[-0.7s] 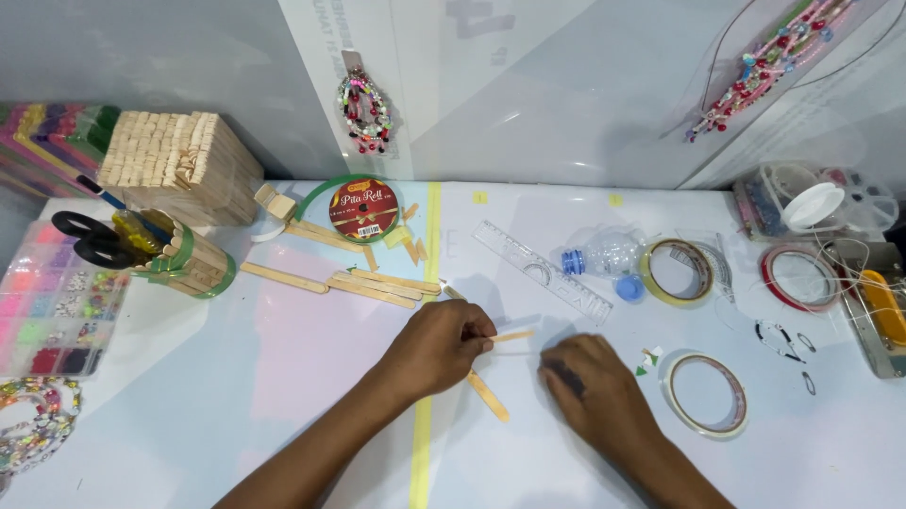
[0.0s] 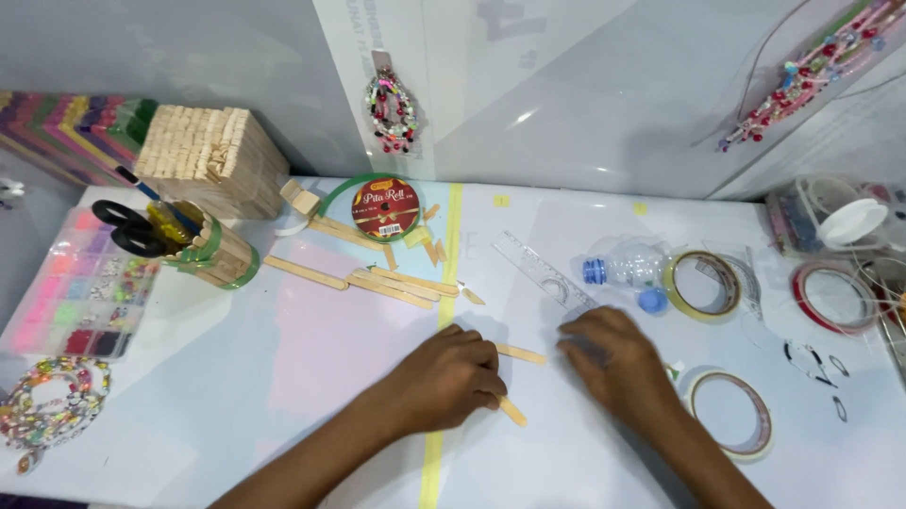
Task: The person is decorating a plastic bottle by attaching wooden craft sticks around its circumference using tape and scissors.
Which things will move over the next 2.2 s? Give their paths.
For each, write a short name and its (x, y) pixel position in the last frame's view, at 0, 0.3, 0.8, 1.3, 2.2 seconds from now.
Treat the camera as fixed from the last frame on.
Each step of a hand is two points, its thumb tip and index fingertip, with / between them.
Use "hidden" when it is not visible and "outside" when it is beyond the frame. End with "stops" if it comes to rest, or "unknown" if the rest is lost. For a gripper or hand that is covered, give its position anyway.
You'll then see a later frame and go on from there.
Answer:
wooden craft stick: (515, 352) (499, 334) (508, 351) (507, 348) (523, 354)
wooden craft stick: (507, 407) (521, 385) (513, 369) (505, 373) (522, 366)
left hand: (497, 403)/(498, 399) (510, 384)/(507, 383) (500, 373)/(495, 365) (499, 373)/(496, 364) (502, 369)/(505, 370)
right hand: (563, 349)/(561, 333) (527, 343)/(518, 329) (529, 358)/(514, 348) (517, 384)/(514, 371) (721, 236)/(728, 227)

